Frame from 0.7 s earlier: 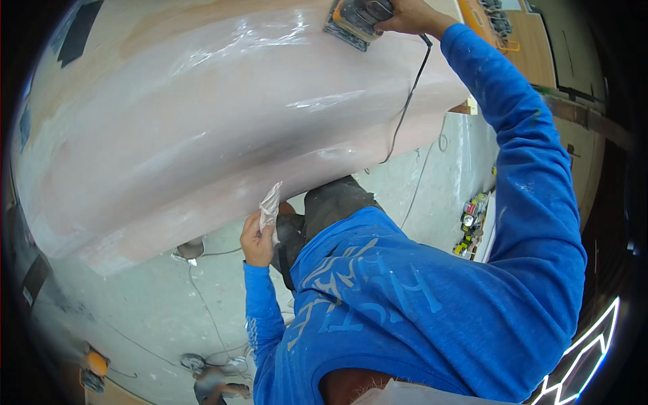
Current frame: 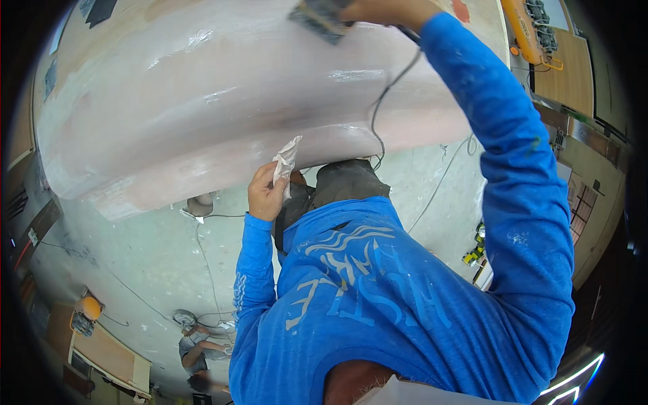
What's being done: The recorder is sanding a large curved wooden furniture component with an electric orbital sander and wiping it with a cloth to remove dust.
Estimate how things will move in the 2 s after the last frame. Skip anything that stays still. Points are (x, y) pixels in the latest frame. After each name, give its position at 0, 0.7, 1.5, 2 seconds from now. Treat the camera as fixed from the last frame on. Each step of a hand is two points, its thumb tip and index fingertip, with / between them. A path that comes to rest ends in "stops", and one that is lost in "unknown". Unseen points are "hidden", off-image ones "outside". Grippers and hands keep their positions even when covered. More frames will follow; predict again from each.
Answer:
corded electric orbital sander: (322, 17) outside outside (447, 38)
white wiping cloth: (286, 162) (267, 159) (302, 150) (303, 28)
left hand: (282, 178)/(280, 165) (263, 177)/(263, 167) (299, 166)/(300, 155) (369, 15)/outside
right hand: (349, 5)/outside outside outside (456, 36)/(471, 15)

